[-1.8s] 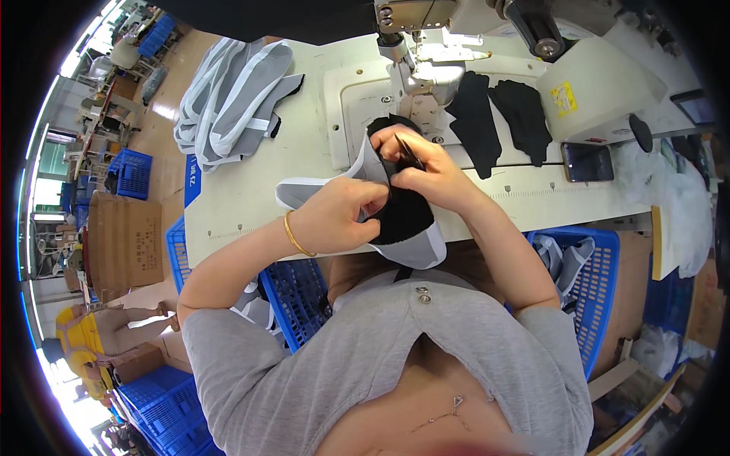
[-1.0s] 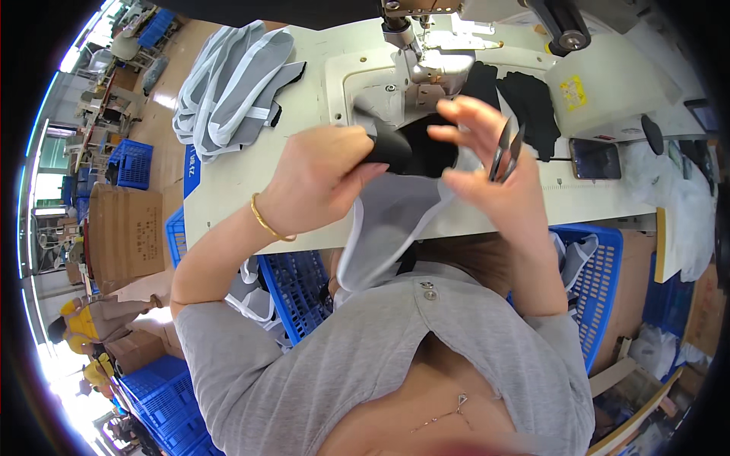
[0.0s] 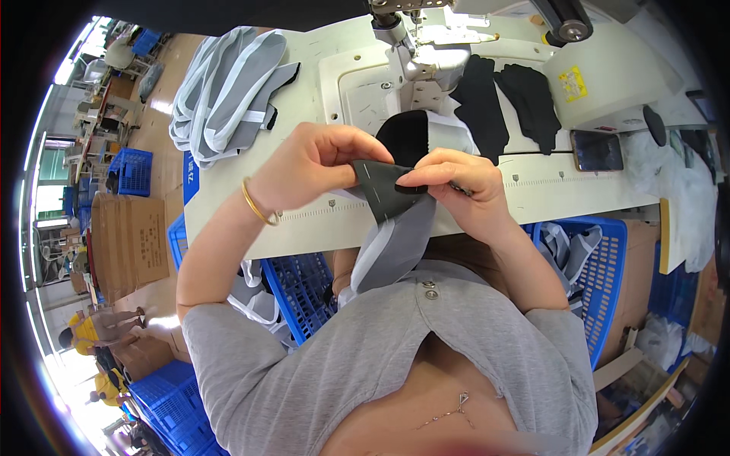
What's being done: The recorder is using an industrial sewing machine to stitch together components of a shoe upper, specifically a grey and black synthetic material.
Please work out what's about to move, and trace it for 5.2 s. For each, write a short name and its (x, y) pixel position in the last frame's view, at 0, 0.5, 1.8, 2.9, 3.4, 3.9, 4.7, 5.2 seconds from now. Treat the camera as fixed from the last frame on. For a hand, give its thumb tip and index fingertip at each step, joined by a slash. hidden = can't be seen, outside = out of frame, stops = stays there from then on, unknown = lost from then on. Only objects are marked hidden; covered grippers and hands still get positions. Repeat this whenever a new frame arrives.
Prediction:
grey and black shoe upper: (399, 201) (398, 198) (397, 186) (381, 146) (407, 141) (412, 145) (410, 140) (418, 135)
black thread snips: (454, 186) (438, 219) (460, 174) (481, 109) (470, 116) (471, 120) (474, 103) (485, 107)
left hand: (366, 163)/(381, 154) (374, 187)/(368, 186) (375, 140)/(372, 134) (373, 49)/(389, 50) (383, 142)/(397, 100) (388, 128)/(404, 97) (384, 117)/(403, 84) (403, 104)/(416, 68)
right hand: (426, 185)/(412, 175) (428, 208)/(403, 188) (425, 169)/(428, 164) (439, 101)/(434, 110) (430, 105)/(427, 112) (430, 110)/(422, 112) (433, 93)/(424, 101) (445, 99)/(440, 106)

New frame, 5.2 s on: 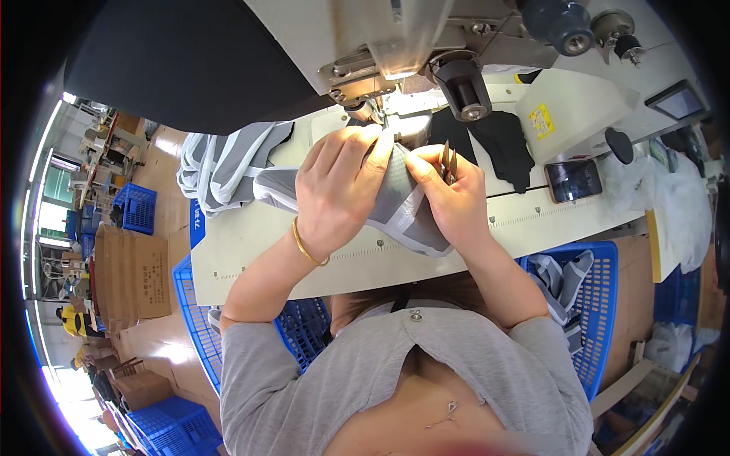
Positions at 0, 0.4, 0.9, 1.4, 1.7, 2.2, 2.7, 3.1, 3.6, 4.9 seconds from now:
grey and black shoe upper: (390, 196) (397, 194) (391, 188) (392, 185) (391, 183) (363, 169) (330, 225) (352, 273) (358, 264) (353, 263)
black thread snips: (448, 164) (451, 175) (442, 156) (447, 153) (444, 151) (443, 150) (408, 212) (419, 223) (433, 216) (420, 236)
left hand: (376, 171)/(384, 140) (380, 176)/(386, 147) (373, 166)/(378, 142) (372, 165)/(377, 144) (375, 168)/(375, 144) (337, 172)/(336, 163) (310, 227)/(313, 219) (389, 244)/(394, 214) (383, 229)/(390, 228) (377, 246)/(379, 243)
right hand: (412, 162)/(409, 167) (414, 173)/(411, 176) (406, 156)/(402, 156) (407, 153)/(404, 152) (407, 150)/(405, 150) (402, 158)/(403, 163) (383, 248)/(370, 212) (409, 229)/(396, 218) (404, 233)/(402, 232) (400, 249)/(402, 247)

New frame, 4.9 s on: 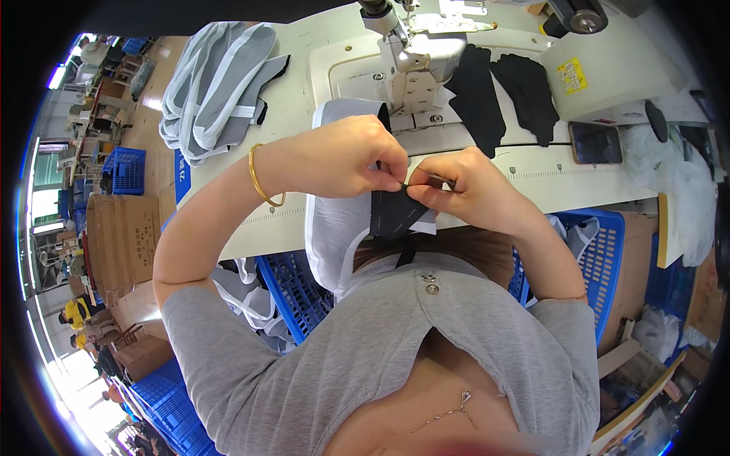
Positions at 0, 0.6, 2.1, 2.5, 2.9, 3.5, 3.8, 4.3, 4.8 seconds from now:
grey and black shoe upper: (359, 209) (359, 215) (366, 221) (361, 202) (324, 113) (337, 76) (333, 77) (315, 52) (307, 56)
black thread snips: (439, 180) (439, 177) (443, 215) (435, 209) (442, 119) (465, 94) (460, 93) (460, 99) (447, 112)
left hand: (389, 189)/(391, 185) (394, 199)/(394, 193) (394, 182)/(395, 167) (374, 177)/(371, 169) (375, 59)/(382, 60) (354, 31)/(360, 36) (324, 28)/(337, 33) (369, 103)/(383, 81) (378, 104)/(396, 76)
right hand: (416, 193)/(418, 192) (412, 199)/(418, 205) (432, 214)/(436, 204) (425, 198)/(428, 188) (404, 108)/(405, 112) (424, 79)/(415, 90) (420, 79)/(411, 86) (418, 87)/(409, 94) (412, 109)/(401, 97)

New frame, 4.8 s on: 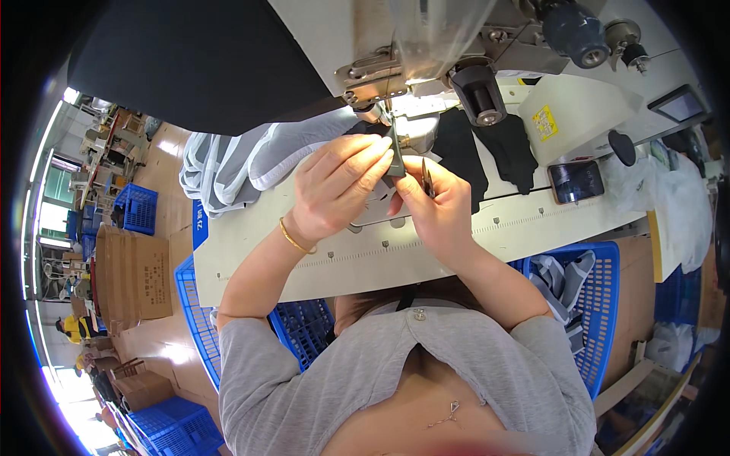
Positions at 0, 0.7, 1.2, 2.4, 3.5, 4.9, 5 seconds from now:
grey and black shoe upper: (314, 137) (302, 134) (293, 134) (295, 130) (355, 136) (379, 275) (382, 276)
black thread snips: (427, 179) (421, 166) (418, 165) (408, 169) (424, 174) (410, 220) (411, 220)
left hand: (371, 177)/(384, 154) (365, 171)/(377, 145) (372, 163)/(386, 133) (369, 154)/(378, 133) (358, 160)/(353, 117) (373, 210)/(378, 220) (377, 214)/(384, 221)
right hand: (398, 180)/(389, 169) (389, 164)/(376, 162) (385, 160)/(373, 156) (380, 167)/(367, 155) (396, 176)/(384, 160) (406, 230)/(414, 211) (403, 233)/(412, 212)

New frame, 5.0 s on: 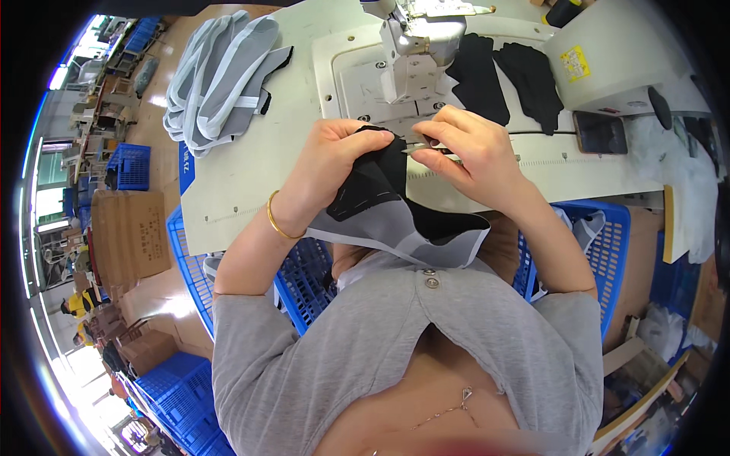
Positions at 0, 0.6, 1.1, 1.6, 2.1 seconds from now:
grey and black shoe upper: (388, 210) (397, 202) (412, 200) (403, 202) (410, 208)
black thread snips: (424, 145) (435, 143) (443, 121) (433, 157) (428, 171)
left hand: (383, 136)/(392, 145) (389, 141)/(395, 134) (400, 156)/(404, 153) (393, 149)/(395, 153) (397, 147)/(407, 151)
right hand: (415, 158)/(426, 135) (411, 157)/(412, 156) (422, 137)/(419, 143) (430, 174)/(441, 149) (429, 187)/(431, 159)

